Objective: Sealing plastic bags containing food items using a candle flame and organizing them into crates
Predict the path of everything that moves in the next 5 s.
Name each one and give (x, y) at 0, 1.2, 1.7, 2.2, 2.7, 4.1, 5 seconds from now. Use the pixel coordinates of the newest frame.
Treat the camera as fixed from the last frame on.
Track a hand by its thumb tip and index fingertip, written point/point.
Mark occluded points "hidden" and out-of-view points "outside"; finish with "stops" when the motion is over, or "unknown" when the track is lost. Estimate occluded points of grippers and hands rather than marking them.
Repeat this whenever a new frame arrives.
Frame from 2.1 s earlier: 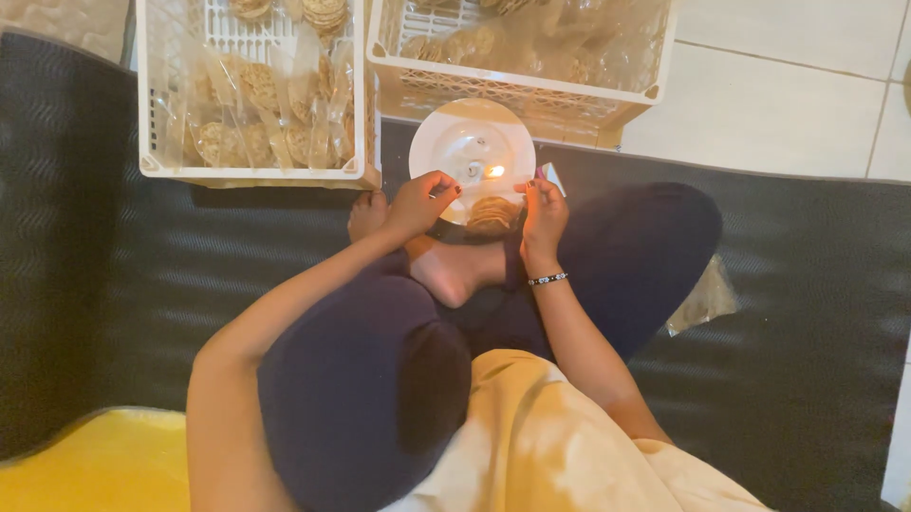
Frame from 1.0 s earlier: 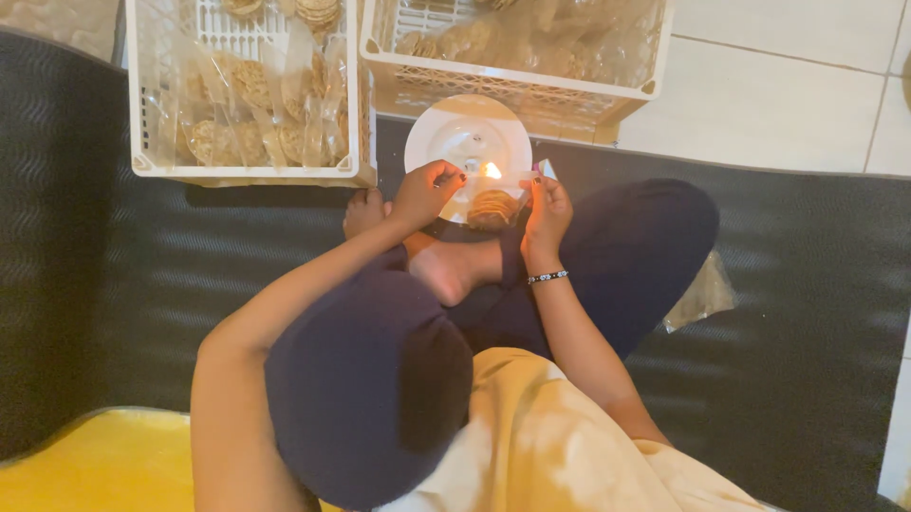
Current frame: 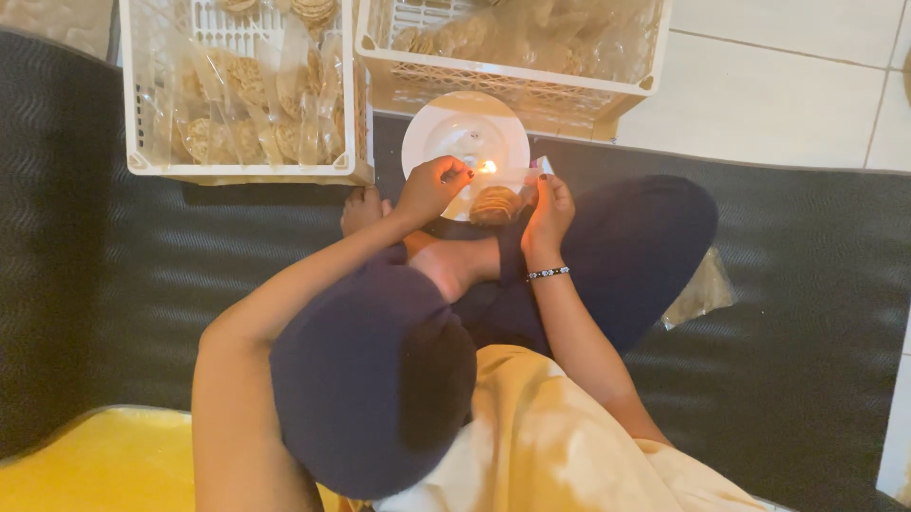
clear bag of round crackers: (495, 205) (500, 202) (500, 203) (479, 209) (464, 215) stops
left hand: (470, 174)/(469, 174) (485, 174)/(479, 171) (485, 175)/(480, 175) (453, 180)/(453, 175) (443, 199)/(434, 167) (448, 205)/(440, 192) (450, 208)/(447, 201)
right hand: (541, 178)/(538, 182) (549, 178)/(548, 180) (550, 180)/(550, 180) (512, 187)/(524, 178) (491, 198)/(493, 198) (483, 200)/(484, 200) (479, 203)/(482, 201)

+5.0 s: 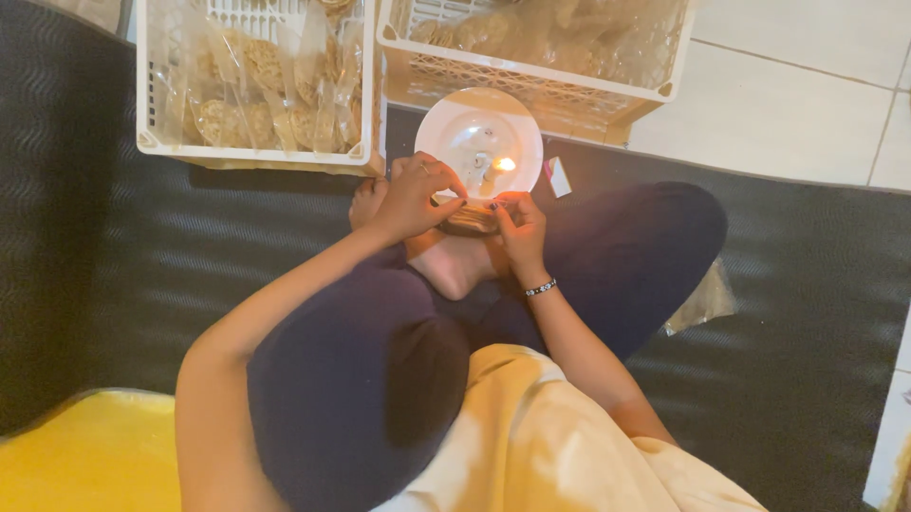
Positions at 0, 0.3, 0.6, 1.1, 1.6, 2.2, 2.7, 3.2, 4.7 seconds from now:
clear bag of round crackers: (473, 218) (475, 217) (477, 219) (471, 219) (476, 218) (475, 219) (471, 218) (469, 219) (498, 204)
left hand: (463, 205)/(461, 198) (466, 211)/(464, 192) (470, 221)/(463, 178) (470, 207)/(459, 199) (461, 199)/(448, 194) (457, 194)/(453, 195) (450, 186)/(446, 187) (446, 197)/(449, 185) (471, 168)/(472, 168)
right hand: (491, 202)/(494, 201) (492, 203)/(496, 202) (494, 203)/(498, 200) (488, 205)/(493, 203) (496, 198)/(499, 197) (502, 195)/(506, 187) (524, 188)/(525, 190) (495, 195)/(493, 186) (536, 180)/(533, 177)

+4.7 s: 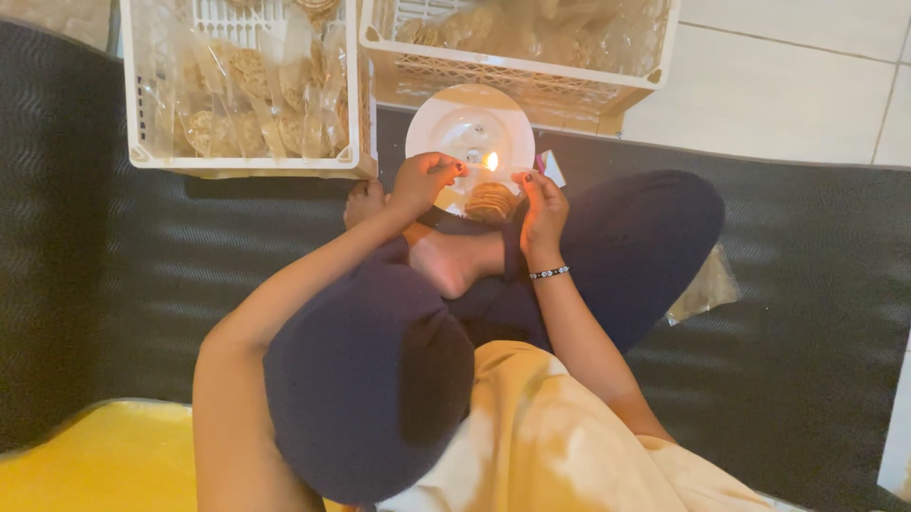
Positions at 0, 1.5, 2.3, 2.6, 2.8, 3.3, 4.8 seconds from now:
clear bag of round crackers: (490, 201) (488, 200) (482, 200) (479, 201) (477, 201) (472, 202) (467, 200)
left hand: (461, 166)/(462, 165) (458, 166)/(460, 162) (448, 168)/(450, 163) (446, 168)/(448, 163) (442, 168)/(445, 164) (433, 170)/(436, 168) (426, 172)/(426, 179)
right hand: (527, 175)/(524, 171) (525, 172)/(521, 170) (512, 171)/(507, 171) (509, 171)/(505, 170) (505, 168)/(502, 168) (497, 167)/(492, 170) (489, 168)/(486, 172)

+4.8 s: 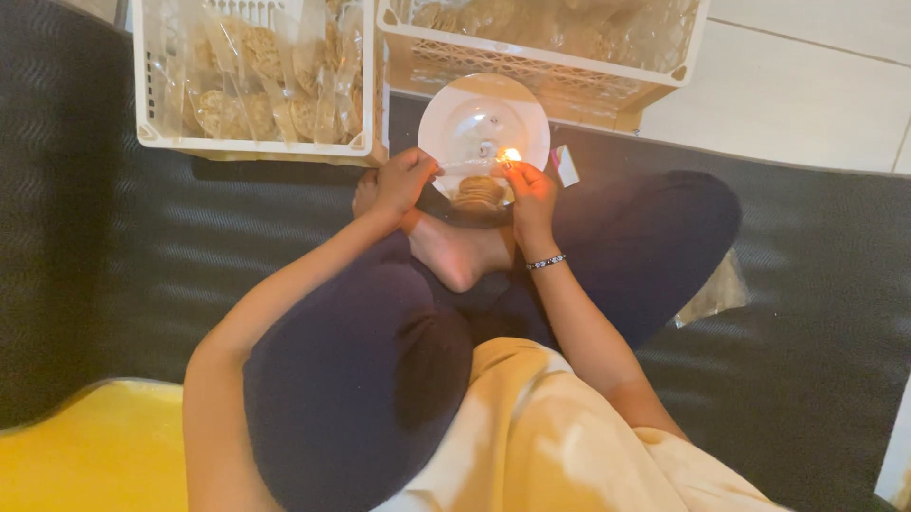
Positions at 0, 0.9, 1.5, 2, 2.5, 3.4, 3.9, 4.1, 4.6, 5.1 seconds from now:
clear bag of round crackers: (478, 193) (472, 195) (465, 214) (468, 213) (467, 211) (481, 205) (491, 205) (502, 188) (497, 188) (472, 203)
left hand: (437, 163)/(437, 170) (431, 167)/(430, 176) (456, 202)/(455, 195) (460, 201)/(465, 181) (454, 199)/(440, 194) (455, 198)/(452, 196) (492, 193)/(508, 160) (499, 153)/(517, 137) (493, 181)/(512, 163) (447, 194)/(473, 177)
right hand: (503, 163)/(500, 166) (495, 166)/(493, 170) (475, 199)/(474, 196) (480, 201)/(479, 196) (482, 198)/(483, 195) (498, 189)/(497, 190) (550, 177)/(549, 176) (577, 175)/(573, 165) (589, 243)/(619, 114) (571, 300)/(835, 81)

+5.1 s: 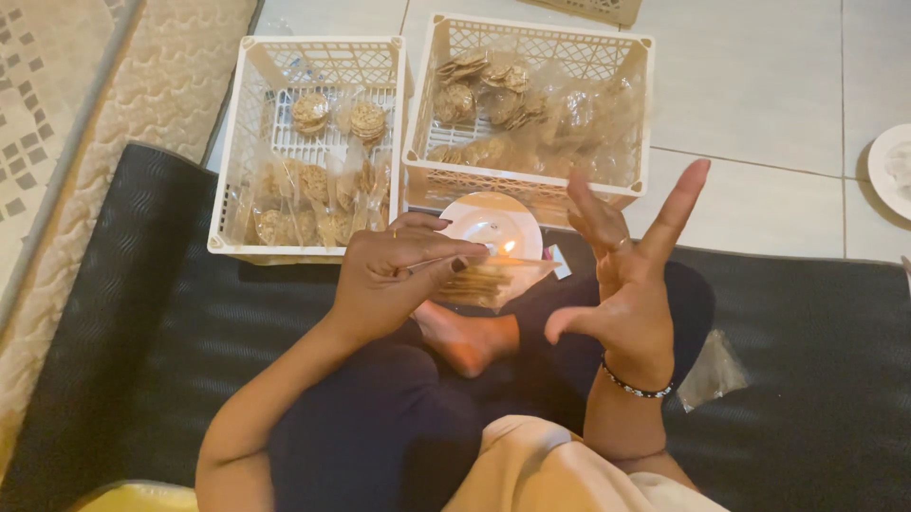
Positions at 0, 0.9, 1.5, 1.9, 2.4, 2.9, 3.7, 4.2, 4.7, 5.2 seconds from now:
clear bag of round crackers: (477, 282) (480, 288) (492, 289) (485, 303) (489, 305) (499, 149) (475, 122) (486, 122) (429, 136) (370, 150)
left hand: (459, 260)/(477, 249) (474, 267)/(483, 254) (485, 272)/(487, 260) (464, 276)/(459, 278) (442, 230)/(442, 256) (338, 193)/(356, 214) (457, 182)/(470, 167) (455, 133)/(466, 124) unknown
right hand: (552, 332)/(697, 182) (533, 285)/(534, 261) (512, 285)/(521, 283) (489, 300)/(494, 297) (495, 288)/(497, 289) (498, 177)/(514, 141) (614, 191)/(608, 180) (575, 216)/(572, 205) (570, 212)/(567, 206) (559, 224)/(557, 216)

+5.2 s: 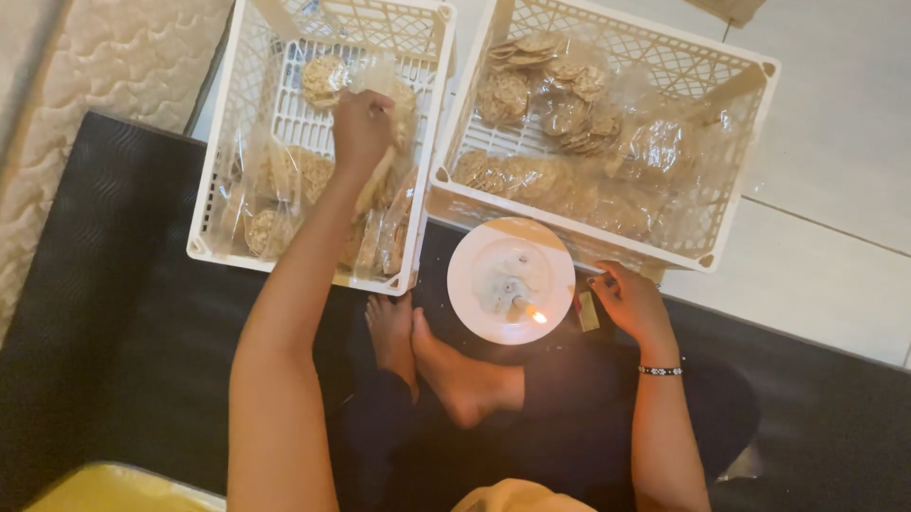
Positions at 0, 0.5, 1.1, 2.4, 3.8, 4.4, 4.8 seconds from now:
clear bag of round crackers: (396, 100) (396, 100) (393, 96) (409, 113) (401, 147) (395, 141) (395, 141)
left hand: (374, 116)/(389, 109) (375, 89)/(372, 88) (385, 105)/(344, 114) (396, 129)/(404, 104) (395, 119)/(393, 118) (334, 111)/(350, 97) (374, 146)/(362, 92)
right hand: (592, 282)/(591, 266) (584, 291)/(582, 273) (571, 289)/(567, 272) (557, 292)/(555, 277) stops

